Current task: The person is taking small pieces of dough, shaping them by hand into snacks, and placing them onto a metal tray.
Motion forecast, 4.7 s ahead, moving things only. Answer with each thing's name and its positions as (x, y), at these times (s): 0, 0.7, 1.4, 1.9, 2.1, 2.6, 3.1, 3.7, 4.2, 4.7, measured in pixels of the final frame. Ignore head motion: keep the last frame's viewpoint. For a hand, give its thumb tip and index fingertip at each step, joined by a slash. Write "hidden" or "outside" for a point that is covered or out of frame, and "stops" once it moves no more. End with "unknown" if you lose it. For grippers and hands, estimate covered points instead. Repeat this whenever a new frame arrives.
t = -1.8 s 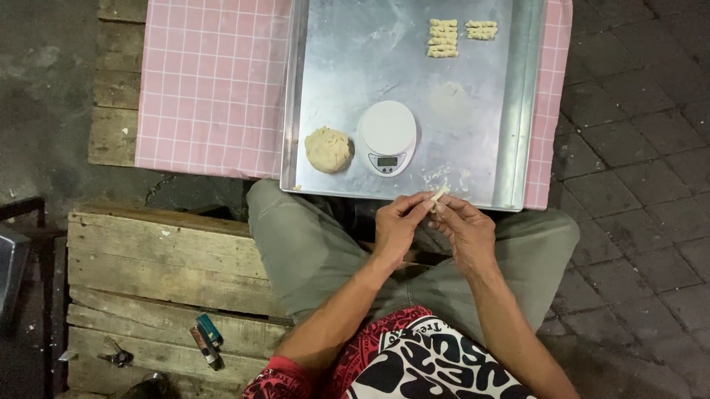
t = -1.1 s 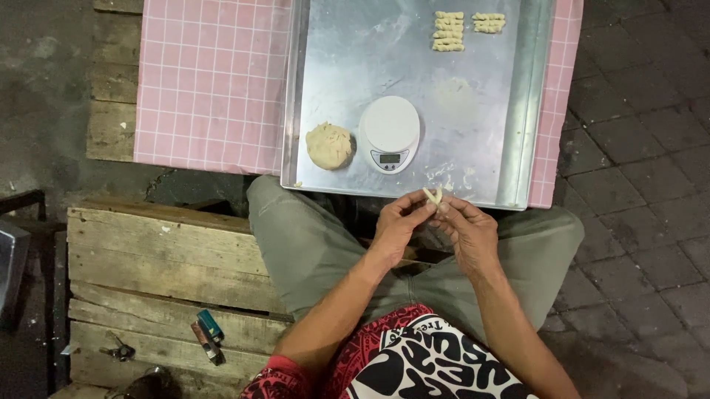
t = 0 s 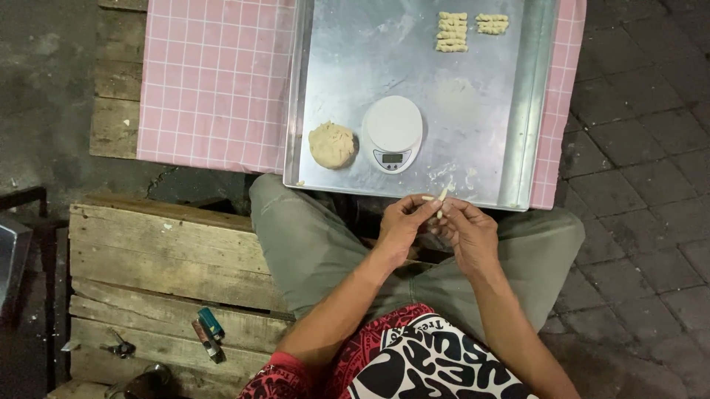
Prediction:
small twisted dough strip: (439, 203) (438, 204) (436, 203) (435, 203) (435, 202) (436, 202) (435, 206) (443, 202) (447, 201) (452, 188)
left hand: (440, 202)/(436, 199) (435, 198)/(433, 190) (435, 197)/(431, 188) (434, 198)/(429, 188) (437, 197)/(430, 189) (434, 194)/(430, 186) (433, 195)/(429, 186) (436, 202)/(435, 190) (434, 193)/(436, 188) (439, 179)/(437, 178)
right hand: (444, 205)/(443, 202) (440, 208)/(444, 199) (439, 207)/(443, 194) (438, 208)/(443, 195) (438, 210)/(443, 194) (438, 208)/(443, 193) (441, 210)/(441, 197) (447, 211)/(450, 197) (449, 211)/(454, 194) (469, 189)/(468, 186)

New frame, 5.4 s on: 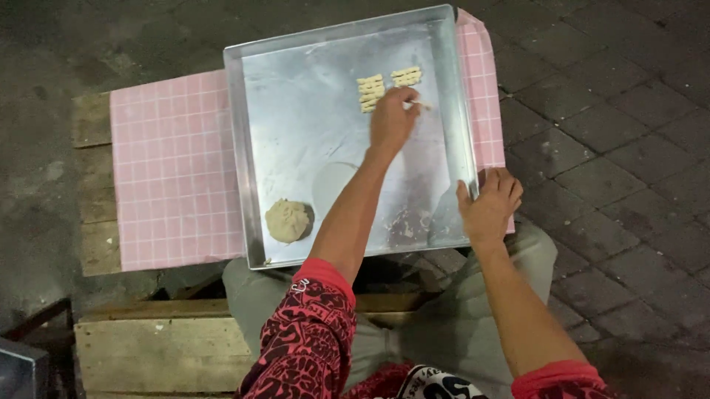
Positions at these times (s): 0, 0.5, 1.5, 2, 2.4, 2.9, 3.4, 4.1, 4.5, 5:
small twisted dough strip: (415, 104) (419, 85) (417, 86) (418, 85) (408, 87) stops
large dough ball: (287, 221) (287, 221) (287, 221) (287, 221) (287, 221) (287, 221) (294, 217) (284, 205) (328, 240) (337, 260)
left hand: (416, 110)/(417, 101) (406, 97)/(398, 91) (404, 93)/(398, 93) (409, 103)/(410, 98) (422, 160)/(419, 149) (335, 225)/(331, 220) (308, 208)/(279, 198) (290, 210)/(278, 190) (332, 241)/(319, 210) (349, 263)/(338, 229)
right hand: (461, 184)/(491, 172) (463, 181)/(491, 171) (462, 180)/(492, 172) (461, 181)/(491, 172) (459, 183)/(489, 174) (471, 176)/(491, 173) (475, 176)/(495, 172) (480, 177)/(494, 169) (376, 233)/(383, 211) (363, 251)/(368, 242)

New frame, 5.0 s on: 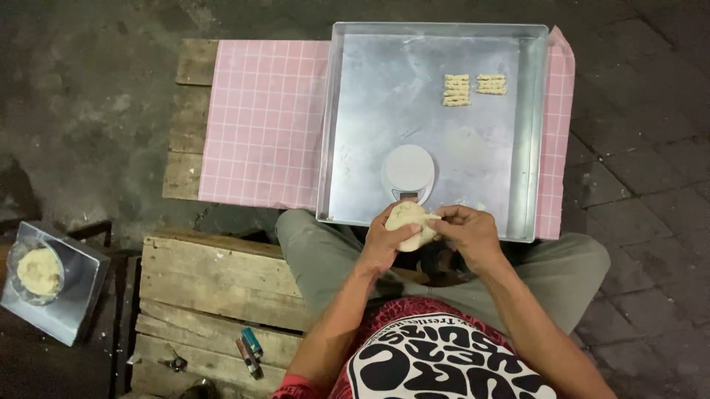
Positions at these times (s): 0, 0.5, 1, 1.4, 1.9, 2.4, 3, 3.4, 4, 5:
large dough ball: (409, 225) (358, 184) (343, 184) stops
small dough piece: (434, 219) (461, 219) (447, 227) (406, 168) (451, 228) (444, 243) (446, 240) (443, 240) (454, 233) (452, 234)
left hand: (421, 228)/(412, 200) (377, 189)/(356, 173) (453, 234)/(445, 220) (406, 177)/(399, 161) (440, 231)/(444, 224) (436, 241)/(435, 233) (397, 213)/(385, 191) (436, 232)/(435, 242) (445, 233)/(447, 231) (444, 226)/(452, 234)
right hand: (434, 222)/(437, 216) (464, 219)/(464, 210) (455, 229)/(457, 224) (466, 236)/(466, 233) (453, 233)/(456, 226) (447, 249)/(446, 238) (450, 242)/(452, 235) (444, 246)/(447, 234) (459, 241)/(459, 228) (452, 242)/(457, 226)

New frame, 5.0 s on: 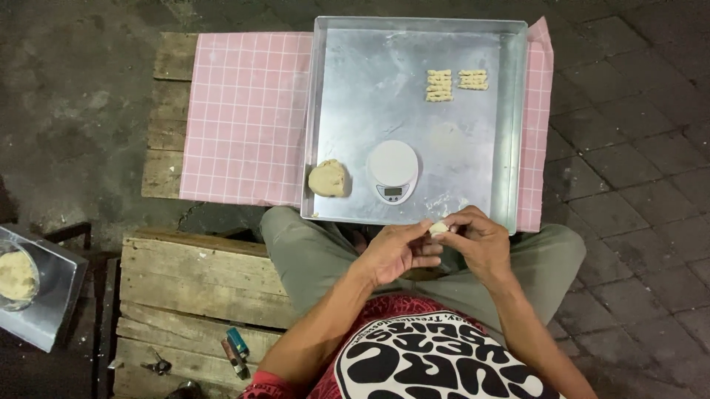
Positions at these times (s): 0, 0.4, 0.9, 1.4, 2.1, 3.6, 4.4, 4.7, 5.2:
left hand: (429, 221)/(437, 229) (428, 222)/(430, 228) (439, 245)/(454, 244) (426, 203)/(436, 181) (453, 197)/(461, 198) (494, 142)/(472, 106) (500, 138)/(483, 102) (488, 191)/(464, 154) (502, 150)/(483, 110)
right hand: (437, 236)/(442, 220) (437, 235)/(440, 223) (445, 226)/(443, 176) (433, 220)/(449, 163) (528, 160)/(552, 144) (508, 165)/(537, 162) stops

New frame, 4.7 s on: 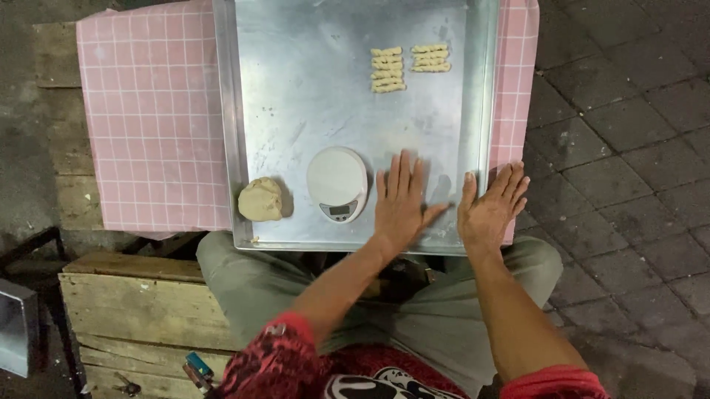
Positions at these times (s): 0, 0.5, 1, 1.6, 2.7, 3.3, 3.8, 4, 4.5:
left hand: (450, 203)/(421, 158) (464, 155)/(438, 105) (471, 121)/(454, 72) (465, 164)/(450, 117) (460, 205)/(446, 160) (465, 189)/(448, 138) (401, 205)/(406, 190) (405, 199)/(402, 201) (405, 202)/(400, 203)
right hand: (469, 175)/(509, 166) (469, 172)/(510, 164) (469, 174)/(509, 164) (469, 174)/(510, 164) (474, 175)/(509, 167) (474, 177)/(510, 168) (479, 178)/(509, 168) (493, 187)/(507, 178) (429, 227)/(429, 221)

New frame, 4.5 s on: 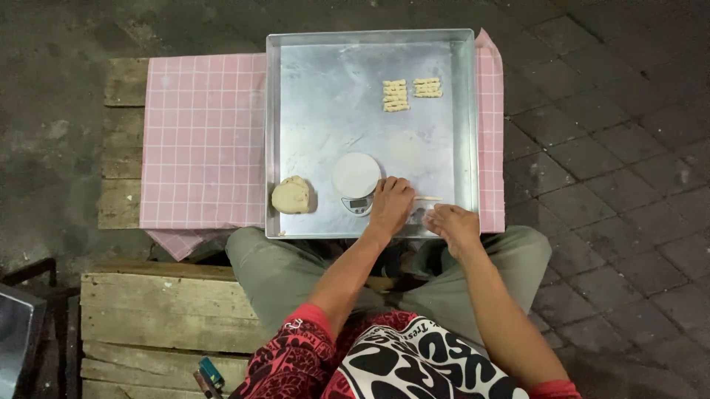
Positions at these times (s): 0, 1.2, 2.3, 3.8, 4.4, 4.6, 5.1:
small dough piece: (420, 198) (413, 231) (409, 237) (403, 234) (400, 236) stops
left hand: (413, 196)/(408, 197) (405, 229)/(406, 229) (402, 236)/(402, 230) (402, 238)/(390, 222) (395, 235)/(388, 223) (396, 231)/(387, 223) (397, 229)/(395, 238)
right hand: (436, 208)/(435, 207) (425, 231)/(423, 226) (414, 238)/(413, 235) (407, 240)/(411, 234) (406, 240)/(408, 231) stops

